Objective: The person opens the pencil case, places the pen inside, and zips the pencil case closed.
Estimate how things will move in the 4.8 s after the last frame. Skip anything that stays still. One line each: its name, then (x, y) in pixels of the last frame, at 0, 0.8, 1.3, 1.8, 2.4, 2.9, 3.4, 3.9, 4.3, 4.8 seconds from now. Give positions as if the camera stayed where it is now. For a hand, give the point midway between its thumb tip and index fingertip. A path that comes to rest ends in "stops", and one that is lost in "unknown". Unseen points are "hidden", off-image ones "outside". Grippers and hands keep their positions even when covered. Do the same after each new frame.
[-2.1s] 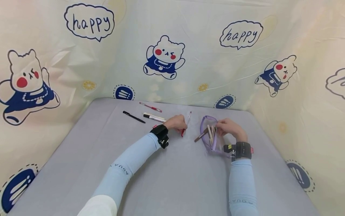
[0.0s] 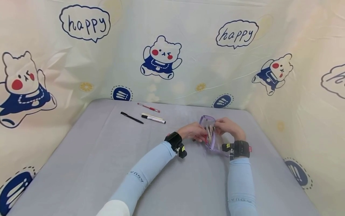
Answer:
left hand: (203, 135) (206, 131) (196, 126) (186, 120) (171, 117) (161, 117) (155, 119) stops

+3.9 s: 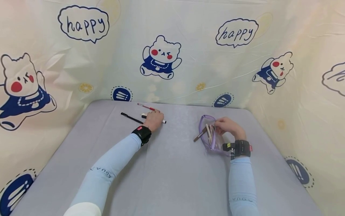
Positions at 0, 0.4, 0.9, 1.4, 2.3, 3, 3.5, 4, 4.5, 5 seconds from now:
white marker with black cap: (154, 119) (154, 120) (155, 119) (163, 116) (179, 125) (193, 129) (199, 130) (204, 131) (209, 132) (209, 131)
left hand: (154, 119) (154, 119) (155, 119) (159, 116) (175, 124) (189, 128) (194, 129) (199, 130) (203, 128) (201, 128)

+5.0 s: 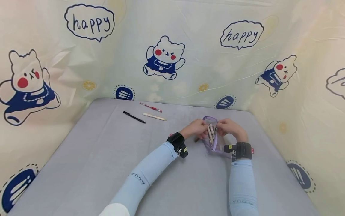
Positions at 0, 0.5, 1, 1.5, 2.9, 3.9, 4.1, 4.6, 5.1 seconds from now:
left hand: (203, 129) (194, 127) (186, 127) (177, 125) (142, 118) (134, 119) stops

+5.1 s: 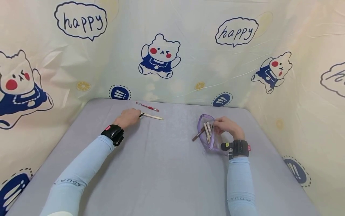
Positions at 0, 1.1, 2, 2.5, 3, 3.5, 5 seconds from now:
black pen: (135, 119) (152, 130) (175, 134) (181, 135) (187, 133) (191, 132) (202, 130)
left hand: (132, 119) (150, 126) (173, 129) (178, 129) (183, 127) (187, 127) (197, 126)

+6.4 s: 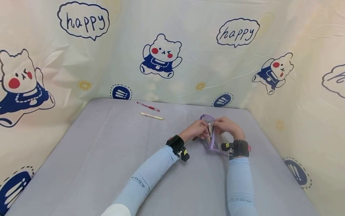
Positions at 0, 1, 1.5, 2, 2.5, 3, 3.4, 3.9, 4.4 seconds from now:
left hand: (203, 128) (189, 123) (176, 117) (166, 116) (156, 114) (153, 115) (153, 116) (153, 117) (155, 119)

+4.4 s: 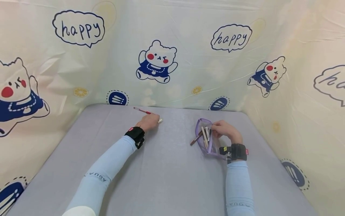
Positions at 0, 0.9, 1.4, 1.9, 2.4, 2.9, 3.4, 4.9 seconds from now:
cream pen: (154, 124) (171, 130) (184, 131) (193, 133) (197, 134) (202, 134) (203, 136) hidden
left hand: (152, 123) (168, 123) (180, 126) (189, 128) (194, 132) (197, 131) (197, 127) (162, 118)

